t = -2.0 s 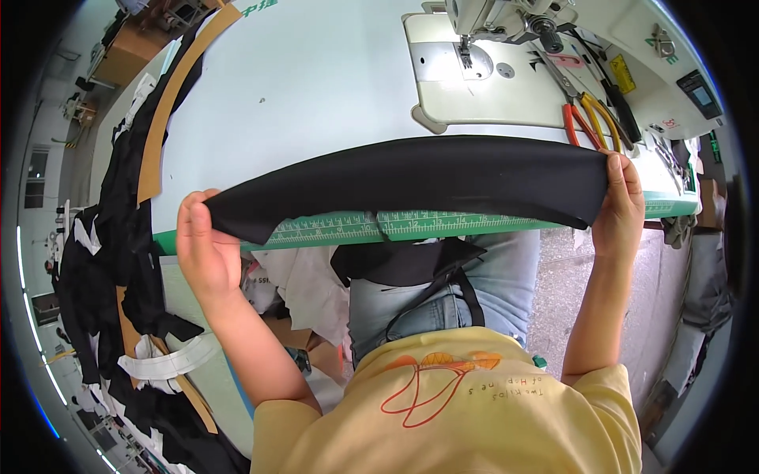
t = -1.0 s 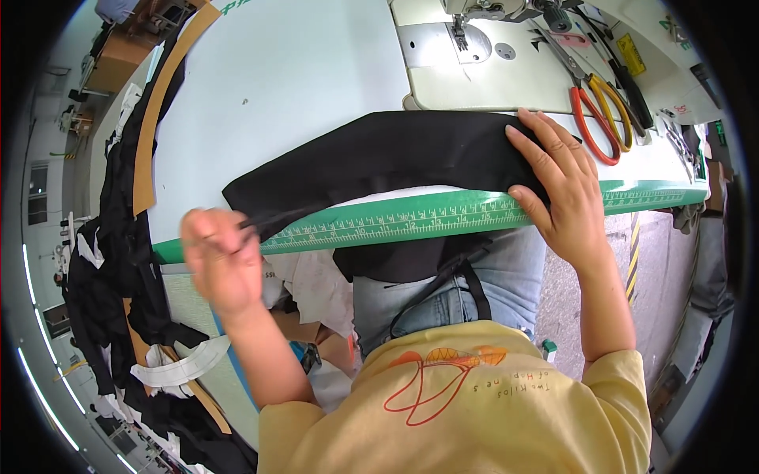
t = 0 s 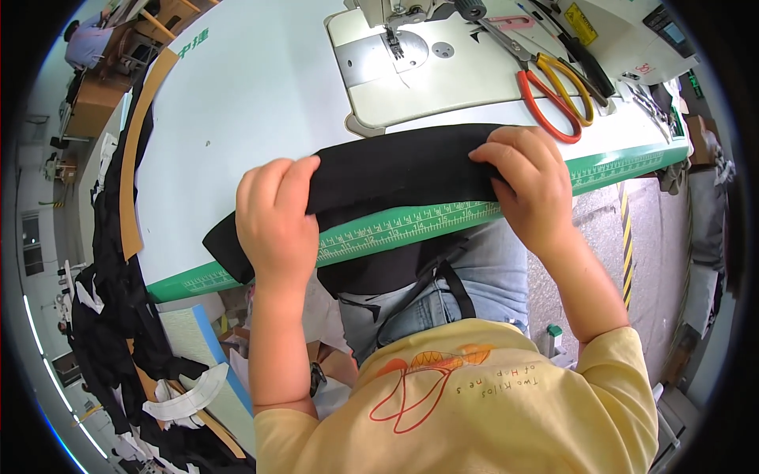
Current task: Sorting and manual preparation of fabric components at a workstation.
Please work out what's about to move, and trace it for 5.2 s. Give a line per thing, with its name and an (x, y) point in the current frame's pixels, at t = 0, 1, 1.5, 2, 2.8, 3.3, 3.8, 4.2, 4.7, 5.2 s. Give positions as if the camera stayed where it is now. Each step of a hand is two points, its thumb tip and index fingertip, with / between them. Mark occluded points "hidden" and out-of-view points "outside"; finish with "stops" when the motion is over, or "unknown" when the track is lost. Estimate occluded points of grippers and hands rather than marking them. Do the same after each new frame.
long curved black fabric panel: (374, 174) (375, 157) (370, 161) (367, 161) (399, 172) (396, 174) (392, 272) (387, 255) (379, 264) (386, 264)
left hand: (291, 198)/(309, 161) (394, 231)/(402, 205) (392, 234)/(398, 209) (392, 237)/(399, 208) (393, 237)/(398, 209) (333, 207)/(334, 189) (256, 283)/(249, 282) (322, 256)/(304, 239) (339, 254)/(326, 238) (366, 270)/(335, 229)
right hand: (496, 169)/(487, 151) (442, 201)/(432, 175) (444, 209)/(442, 188) (451, 210)/(455, 194) (470, 206)/(483, 188) (477, 165)/(484, 147) (491, 228)/(506, 219) (448, 215)/(452, 202) (412, 238)/(410, 219) (409, 268)/(417, 232)

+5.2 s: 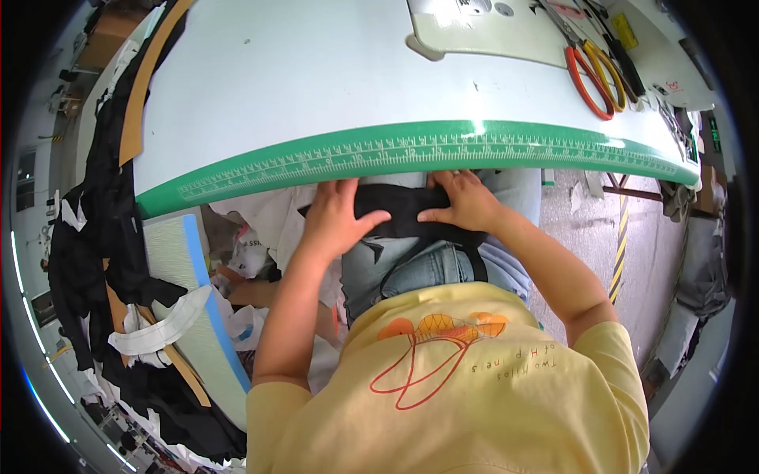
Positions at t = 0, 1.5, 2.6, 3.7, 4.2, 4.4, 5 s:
long curved black fabric panel: (401, 210) (326, 103) (256, 27) (216, 73) stops
stack of black fabric panels: (401, 216) (320, 106) (249, 33) (215, 75) stops
left hand: (381, 211)/(359, 162) (274, 157)/(259, 76) (274, 34)/(237, 17) (90, 292)/(74, 294) (92, 313)/(88, 310) (92, 395)/(89, 392) (109, 371)/(104, 373)
right hand: (424, 218)/(437, 185) (474, 140)/(455, 60) (412, 123)/(389, 100) (261, 198)/(207, 184) (238, 199)/(194, 196) (236, 187)/(196, 187) (233, 178)/(199, 185)

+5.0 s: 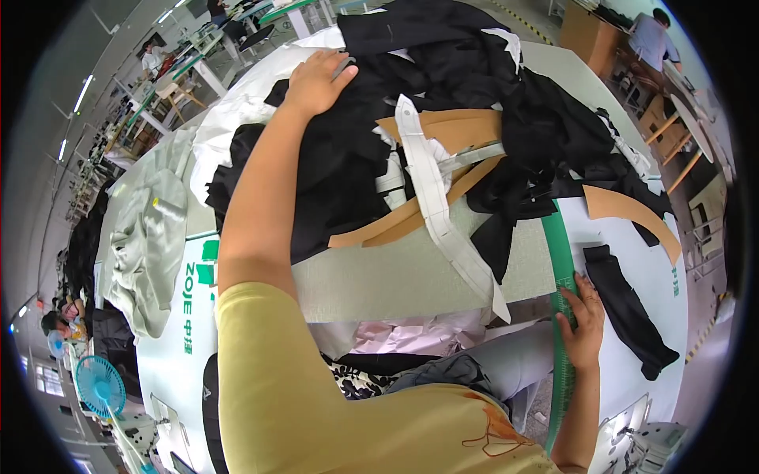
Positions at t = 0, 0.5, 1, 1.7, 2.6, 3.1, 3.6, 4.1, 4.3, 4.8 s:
white paper bodice pattern: (508, 45) (508, 45) (508, 45) (506, 54) (533, 130) stops
large black fabric bundle: (445, 71) (445, 71) (462, 65) (419, 52) (487, 64) (458, 35) (382, 54) (479, 50) (452, 48) (452, 48)
crumpled black fabric: (326, 166) (313, 148) (318, 120) stops
large white paper sheet: (243, 113) (243, 113) (243, 113) (243, 113) (243, 113) (243, 113) (243, 113) (243, 113) (243, 113) (297, 60)
left hand: (354, 69)/(344, 53) (382, 132)/(371, 125) (443, 37)/(419, 22) (483, 52)/(481, 42) (540, 138)/(555, 121) (429, 23)/(437, 15) (322, 20)/(313, 23) (469, 37)/(450, 26) (352, 44)/(329, 37) (270, 50)/(268, 46)

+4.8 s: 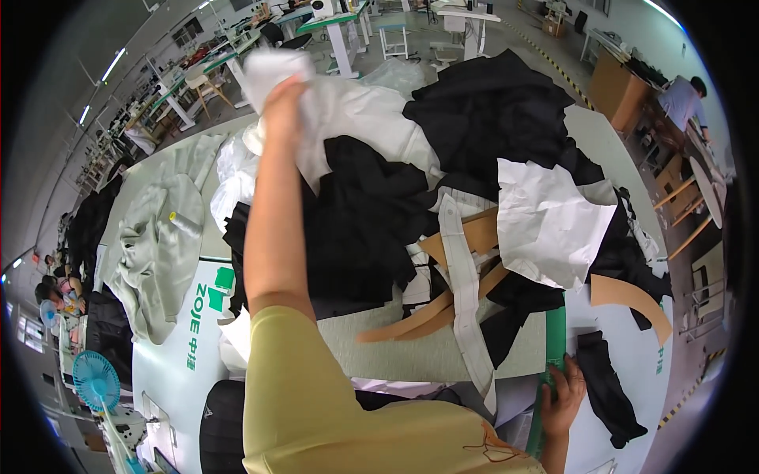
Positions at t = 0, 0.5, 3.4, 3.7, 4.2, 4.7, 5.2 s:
large black fabric bundle: (492, 113) (492, 113) (378, 86) (393, 112) (391, 100) (390, 92) (423, 95)
large white paper sheet: (338, 113) (521, 137) (345, 132) stops
left hand: (309, 88)/(307, 81) (507, 144)/(513, 127) (321, 54)/(303, 52) (375, 108)/(348, 88) (473, 150)/(489, 119) (329, 14)/(320, 2) (485, 86)/(487, 75)

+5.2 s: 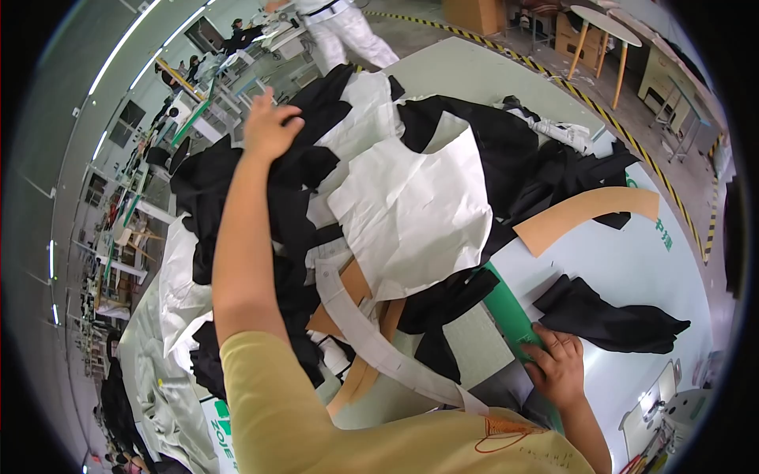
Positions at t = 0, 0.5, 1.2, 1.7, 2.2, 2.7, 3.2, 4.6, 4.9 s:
black sleeve-shaped fabric piece: (318, 104) (317, 103) (301, 95) hidden hidden hidden hidden hidden hidden
creased white paper pattern: (362, 116) (362, 116) (362, 116) (326, 90) (277, 100) (431, 145) stops
black buttoned jacket: hidden hidden hidden hidden hidden (358, 114) (299, 88) (246, 138) (219, 84)
left hand: (296, 123)/(292, 111) (280, 142)/(274, 142) (286, 90)/(269, 80) (298, 120)/(305, 95) (319, 121)/(305, 125) (335, 123)/(325, 121) (219, 54)/(218, 50) unknown
right hand: (532, 365)/(530, 348) (527, 370)/(528, 353) (529, 367)/(530, 351) (527, 371)/(527, 353) (529, 368)/(529, 349) (525, 370)/(526, 355) (525, 366)/(528, 349) (377, 277)/(354, 261) (524, 158)/(429, 181)

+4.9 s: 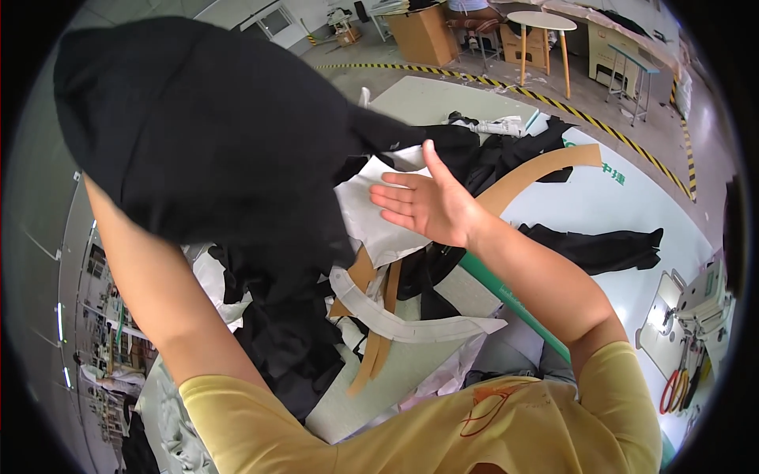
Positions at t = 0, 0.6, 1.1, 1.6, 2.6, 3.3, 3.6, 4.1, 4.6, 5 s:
black buttoned jacket: (219, 142) (348, 261) (422, 265) (452, 268) (461, 280) (462, 283) (462, 284) (455, 274) (413, 254) (366, 219)
right hand: (430, 140)/(380, 180) (427, 126)/(418, 134) (471, 139)/(472, 153) (484, 149)/(489, 164) (495, 164)/(500, 179) (501, 163)/(506, 180) unknown

